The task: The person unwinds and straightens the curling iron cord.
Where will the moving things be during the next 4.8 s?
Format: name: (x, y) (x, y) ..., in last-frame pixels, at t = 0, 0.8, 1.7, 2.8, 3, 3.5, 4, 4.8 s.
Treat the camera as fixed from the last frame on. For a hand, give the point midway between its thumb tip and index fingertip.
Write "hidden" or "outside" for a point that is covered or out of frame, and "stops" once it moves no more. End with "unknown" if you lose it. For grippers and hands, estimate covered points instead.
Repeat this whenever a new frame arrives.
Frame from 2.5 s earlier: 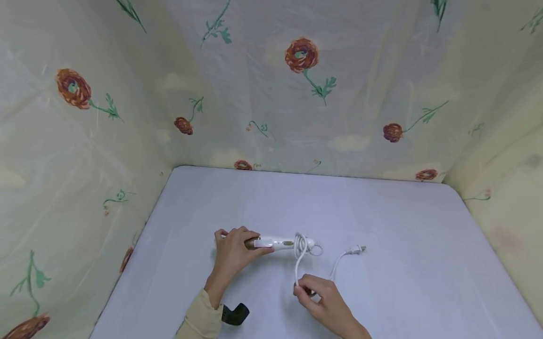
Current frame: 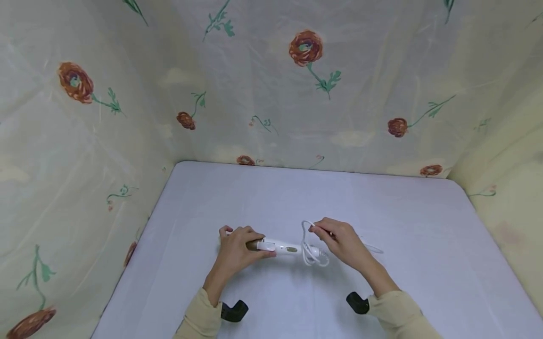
white curling iron with cord: (269, 245) (268, 239) (270, 236) (276, 228) (275, 227) (277, 228) (278, 230) (275, 235)
left hand: (280, 241) (279, 235) (281, 231) (288, 223) (287, 222) (288, 223) (289, 225) (287, 231)
right hand: (319, 228) (319, 234) (318, 253) (306, 264) (305, 265) (305, 272) (310, 272) (321, 244)

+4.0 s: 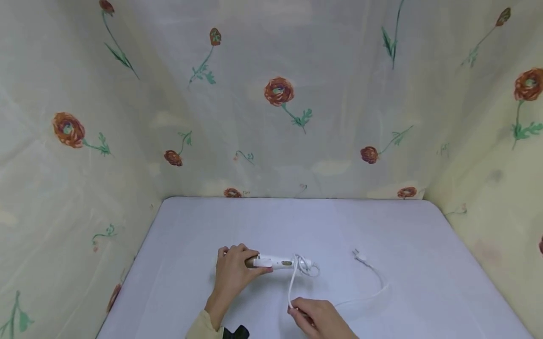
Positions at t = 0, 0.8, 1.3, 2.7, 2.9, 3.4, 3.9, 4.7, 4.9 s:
right hand: (298, 303) (307, 271) (314, 257) (310, 274) (306, 275) (301, 290) (293, 289) stops

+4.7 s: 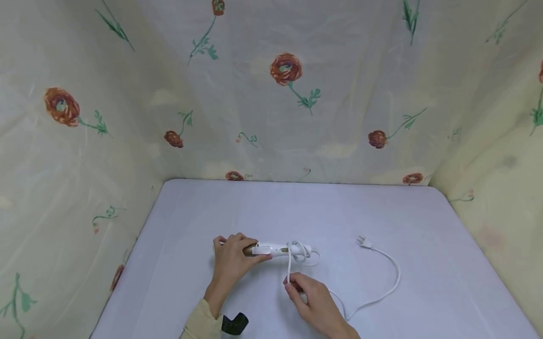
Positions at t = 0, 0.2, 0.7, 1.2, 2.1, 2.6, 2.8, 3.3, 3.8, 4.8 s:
white curling iron with cord: (263, 249) (263, 249) (266, 255) (266, 260) (264, 259) (263, 253) (263, 251) (260, 247) (258, 245) (260, 250)
right hand: (294, 277) (297, 275) (302, 271) (307, 257) (309, 249) (306, 259) (303, 260) (296, 268) (291, 273) (307, 276)

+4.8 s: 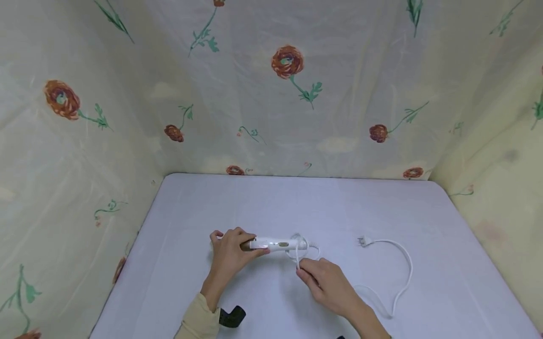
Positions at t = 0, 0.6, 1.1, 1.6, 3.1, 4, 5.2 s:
white curling iron with cord: (260, 244) (264, 249) (266, 250) (266, 246) (264, 246) (264, 257) (264, 237)
left hand: (274, 239) (277, 245) (277, 246) (279, 243) (275, 241) (276, 252) (276, 233)
right hand: (308, 268) (319, 241) (312, 244) unknown

